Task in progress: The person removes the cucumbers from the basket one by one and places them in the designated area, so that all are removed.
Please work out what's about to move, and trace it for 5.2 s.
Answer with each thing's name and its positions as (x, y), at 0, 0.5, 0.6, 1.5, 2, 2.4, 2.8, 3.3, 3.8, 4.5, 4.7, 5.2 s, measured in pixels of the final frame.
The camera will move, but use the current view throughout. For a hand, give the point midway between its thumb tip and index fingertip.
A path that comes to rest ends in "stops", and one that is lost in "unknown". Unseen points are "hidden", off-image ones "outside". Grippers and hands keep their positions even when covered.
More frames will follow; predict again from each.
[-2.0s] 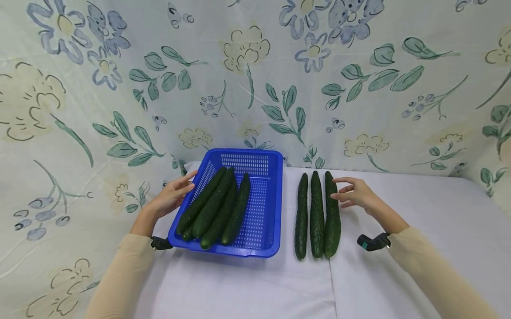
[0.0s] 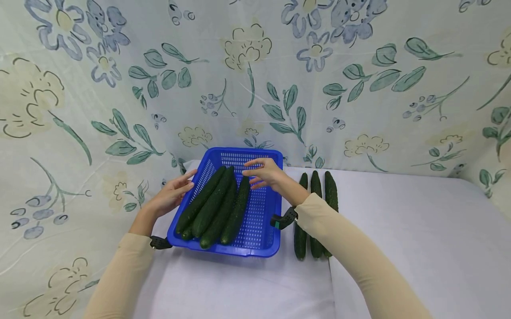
long dark green cucumber: (237, 209) (237, 209) (237, 209) (237, 209) (237, 210) (237, 209) (237, 210) (237, 207) (239, 203) (257, 193) (263, 191) (284, 192)
right hand: (248, 169) (242, 181) (241, 183) (241, 196) (239, 197) (239, 196) (240, 194) (241, 188) (244, 182) (261, 172) (268, 170) (287, 169)

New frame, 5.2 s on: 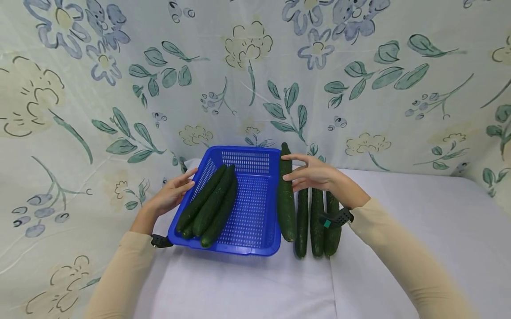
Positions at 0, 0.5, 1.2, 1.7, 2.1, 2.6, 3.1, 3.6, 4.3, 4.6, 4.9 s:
long dark green cucumber: (285, 191) (308, 197) (327, 202) (341, 207) (348, 212) (353, 215) (357, 219) (356, 220) (352, 219) stops
right hand: (288, 168) (308, 172) (329, 178) (342, 184) (350, 188) (356, 193) (358, 197) (357, 199) (353, 200) (355, 200) (358, 196)

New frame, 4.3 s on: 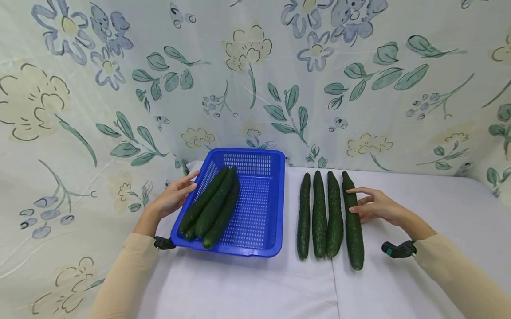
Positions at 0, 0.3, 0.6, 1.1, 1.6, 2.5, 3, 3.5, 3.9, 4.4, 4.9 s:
right hand: (355, 201) (356, 201) (360, 197) (360, 182) (347, 171) (315, 164) (298, 162) (274, 165) (259, 168) (238, 174) (227, 178)

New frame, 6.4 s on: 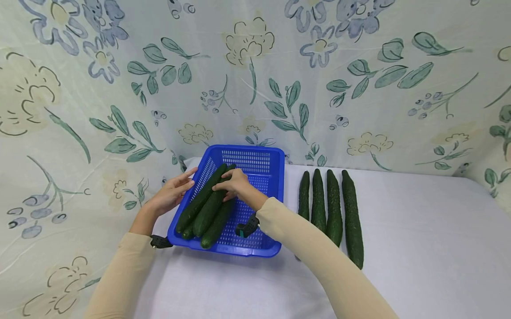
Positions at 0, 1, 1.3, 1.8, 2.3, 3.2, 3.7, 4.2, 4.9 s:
smooth dark green cucumber: (214, 201) (215, 197) (217, 195) (222, 192) (229, 188) (254, 183) (267, 185) (280, 189) (304, 194)
right hand: (221, 183) (223, 178) (225, 175) (230, 170) (238, 166) (261, 162) (273, 163) (284, 166) (307, 170)

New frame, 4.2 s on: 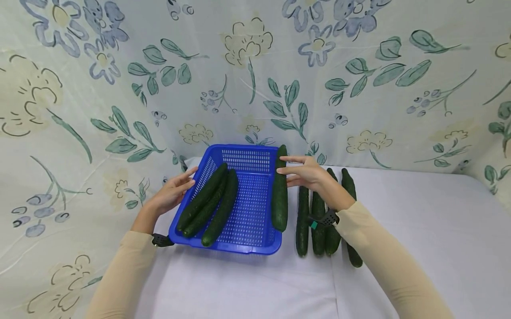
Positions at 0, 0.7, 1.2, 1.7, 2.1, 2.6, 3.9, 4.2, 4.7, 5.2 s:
smooth dark green cucumber: (279, 188) (305, 193) (318, 196) (329, 198) (338, 201) (350, 204) (370, 211) (372, 213) stops
right hand: (284, 164) (306, 169) (316, 172) (329, 174) (339, 176) (350, 178) (369, 188) (371, 190) (370, 192) (368, 193)

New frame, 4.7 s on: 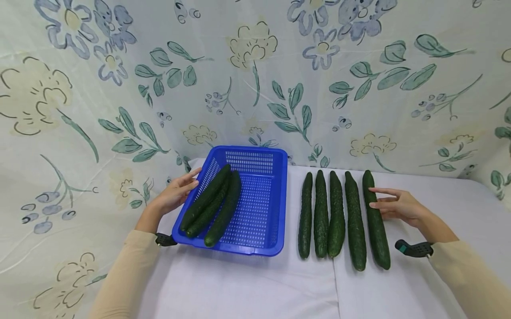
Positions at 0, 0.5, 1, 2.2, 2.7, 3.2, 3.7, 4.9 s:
right hand: (373, 196) (371, 197) (371, 198) (376, 187) (360, 169) (334, 160) (307, 157) (242, 178)

